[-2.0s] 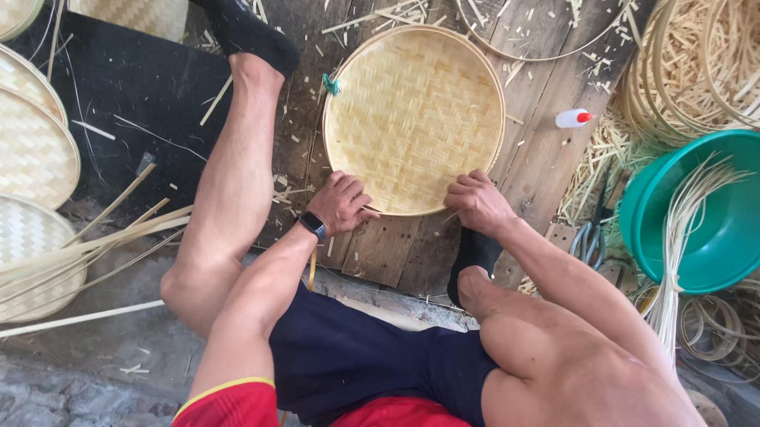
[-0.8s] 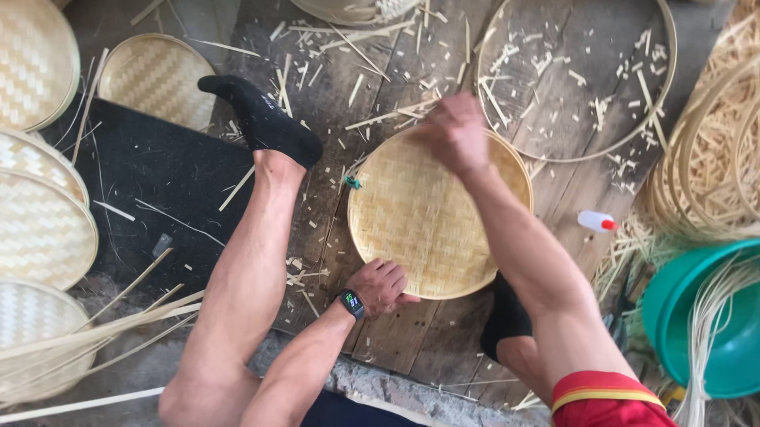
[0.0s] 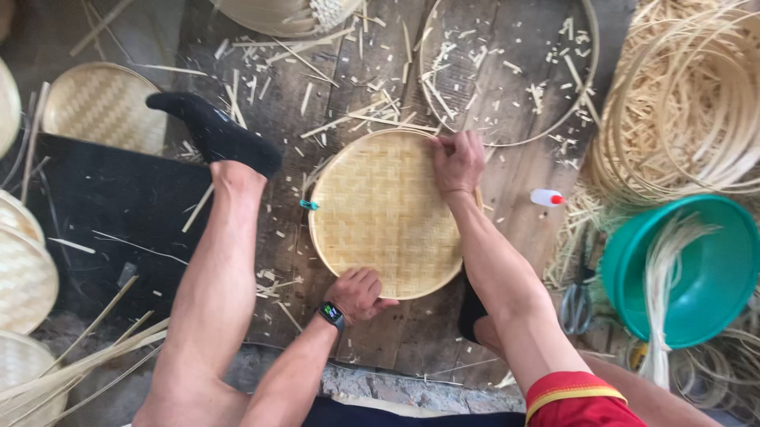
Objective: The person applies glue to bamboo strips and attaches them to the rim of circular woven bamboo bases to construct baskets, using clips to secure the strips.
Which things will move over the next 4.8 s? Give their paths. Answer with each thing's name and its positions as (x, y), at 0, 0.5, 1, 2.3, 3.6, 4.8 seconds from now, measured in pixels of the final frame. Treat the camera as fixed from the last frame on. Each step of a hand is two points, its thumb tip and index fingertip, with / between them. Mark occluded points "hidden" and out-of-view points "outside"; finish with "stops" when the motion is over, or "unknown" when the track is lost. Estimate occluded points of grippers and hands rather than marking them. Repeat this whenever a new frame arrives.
round woven bamboo tray with rim: (395, 213) (397, 215) (398, 215) (398, 211) (419, 183) (416, 171)
left hand: (398, 299)/(375, 288) (402, 304)/(377, 292) (401, 307)/(379, 300) (385, 299)/(378, 298) (395, 269)/(390, 264) (360, 240)/(357, 243)
right hand: (431, 138)/(445, 139) (470, 172)/(487, 171) (426, 301)/(425, 294) (412, 304)/(408, 300) (417, 273)/(417, 269) (394, 269)/(410, 259)

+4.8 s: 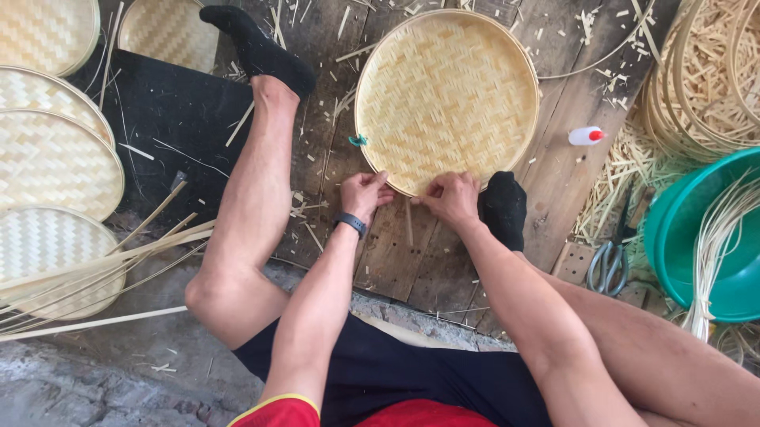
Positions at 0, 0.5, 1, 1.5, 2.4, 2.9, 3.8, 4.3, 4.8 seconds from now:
round woven bamboo tray with rim: (446, 104) (421, 111) (420, 109) (411, 113) (406, 112) (413, 108) (403, 103) (413, 112) (406, 115)
teal spring clip: (357, 141) (357, 141) (357, 141) (357, 141) (357, 141) (357, 141) (357, 141) (357, 141) (484, 171)
left hand: (384, 170)/(381, 176) (365, 167)/(357, 158) (418, 207)/(409, 205) (422, 209)/(426, 201) (391, 202)/(395, 194) (401, 200)/(394, 198) (393, 198)/(393, 198) (429, 202)/(420, 205) (420, 209)/(419, 208)
right hand: (414, 200)/(430, 194) (427, 193)/(436, 185) (431, 172)/(442, 182) (465, 195)/(463, 186) (455, 195)/(458, 183) (440, 207)/(441, 192) (442, 164)/(458, 168) (438, 163)/(454, 170) (477, 185)/(472, 171)

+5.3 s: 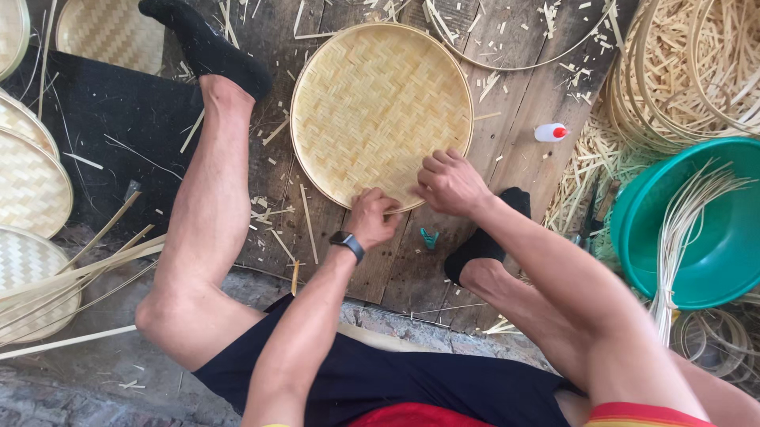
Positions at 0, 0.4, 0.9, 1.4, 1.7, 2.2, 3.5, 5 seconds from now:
round woven bamboo tray with rim: (381, 117) (384, 118) (387, 124) (393, 120) (375, 104) (382, 117) (401, 117) (419, 162)
left hand: (398, 216)/(397, 210) (408, 211)/(400, 213) (404, 216)/(395, 218) (339, 184)/(334, 184) (343, 184)/(345, 187) (416, 206)/(409, 199) (414, 206)/(413, 199) (390, 93)/(378, 81)
right hand: (414, 197)/(426, 188) (413, 179)/(426, 182) (424, 171)/(436, 178) (547, 185)/(572, 187) (535, 236)/(541, 230) (528, 165)/(580, 147) (432, 203)/(441, 192) (436, 87)/(439, 75)

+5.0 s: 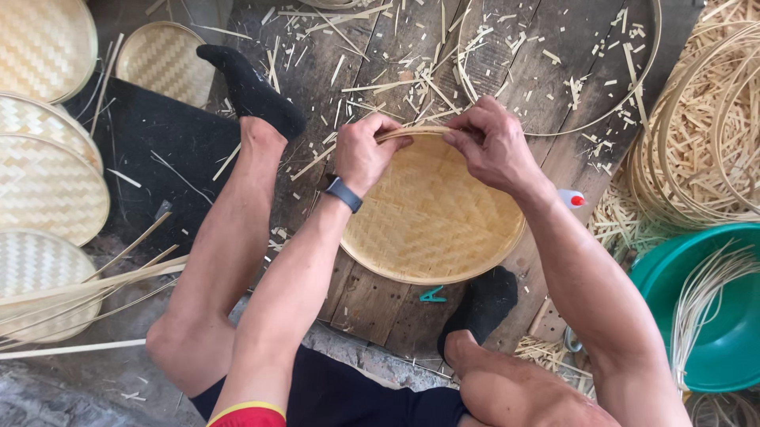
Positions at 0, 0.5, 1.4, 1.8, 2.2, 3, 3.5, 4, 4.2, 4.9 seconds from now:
round woven bamboo tray with rim: (430, 205) (414, 194) (420, 197) (416, 109) (445, 133) (440, 120) (410, 145) outside hidden hidden
white glue bottle with red cap: (570, 199) (570, 199) (570, 199) (556, 196) (436, 204) (484, 186) (584, 185) stops
left hand: (408, 140)/(398, 129) (385, 128)/(371, 120) (353, 176)/(343, 171) (338, 187)/(324, 173) (368, 219)/(360, 194) (366, 218)/(354, 194) (342, 209)/(334, 188) (434, 222)/(431, 187) (352, 149)/(331, 108) outside
right hand: (450, 139)/(454, 129) (413, 127)/(420, 113) (541, 215)/(575, 211) (540, 194)/(556, 177) (434, 210)/(436, 189) (479, 199)/(491, 173) (580, 202)/(632, 193) outside outside (718, 258)/(705, 250)

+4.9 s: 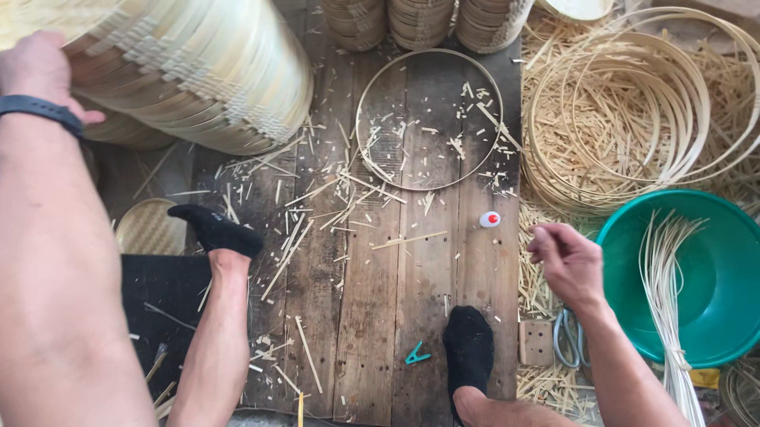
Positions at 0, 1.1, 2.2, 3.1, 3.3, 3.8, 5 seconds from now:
teal spring clip: (416, 355) (416, 355) hidden (398, 260) (385, 222) (355, 183) (280, 209)
round woven bamboo base: (53, 14) (347, 257) (343, 238) (355, 246) (350, 246) (352, 243) (357, 242)
thin bamboo rim hoop: (430, 119) (516, 111) (335, 245) (367, 255) (362, 256) (365, 255) (355, 241)
left hand: (130, 96)/(111, 119) (288, 307)/(281, 288) (275, 191)/(277, 186) (345, 191)/(347, 182) (343, 189)/(347, 182) (340, 189)/(344, 183) (338, 322)/(328, 314)
right hand: (535, 228)/(528, 226) (483, 188)/(484, 186) (401, 341)/(391, 331) (397, 266)/(392, 250) (385, 231)/(383, 214) (362, 184)/(356, 179) (393, 310)/(393, 305)

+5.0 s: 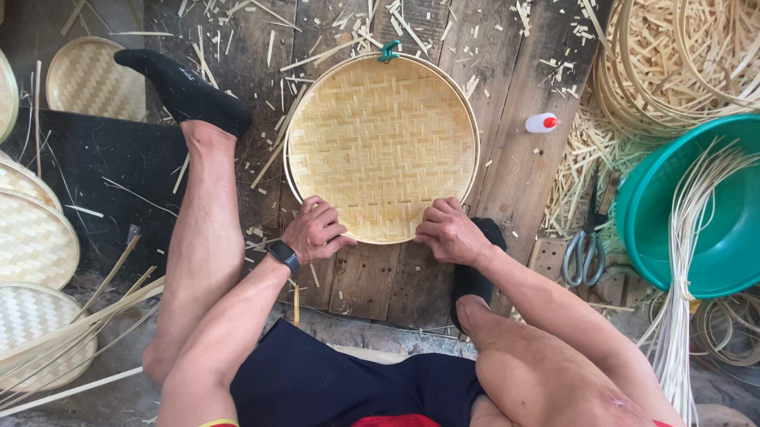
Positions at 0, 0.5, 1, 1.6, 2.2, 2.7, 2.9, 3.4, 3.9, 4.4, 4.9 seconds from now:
round woven bamboo base: (382, 149) (383, 140) (381, 141) (370, 142) (373, 142) (371, 139) (372, 149) (372, 147) (368, 156) stops
thin bamboo rim hoop: (381, 148) (382, 140) (379, 141) (369, 142) (372, 142) (371, 139) (371, 149) (372, 147) (368, 156) stops
right hand: (420, 241)/(421, 235) (419, 233)/(422, 227) (420, 242)/(402, 234) (414, 238)/(413, 226) (413, 231)/(416, 223) (421, 228)/(413, 227) (436, 227)/(433, 227) (488, 197)/(481, 176) (404, 71)/(406, 68) (409, 79)/(411, 73) (391, 85)/(387, 68)

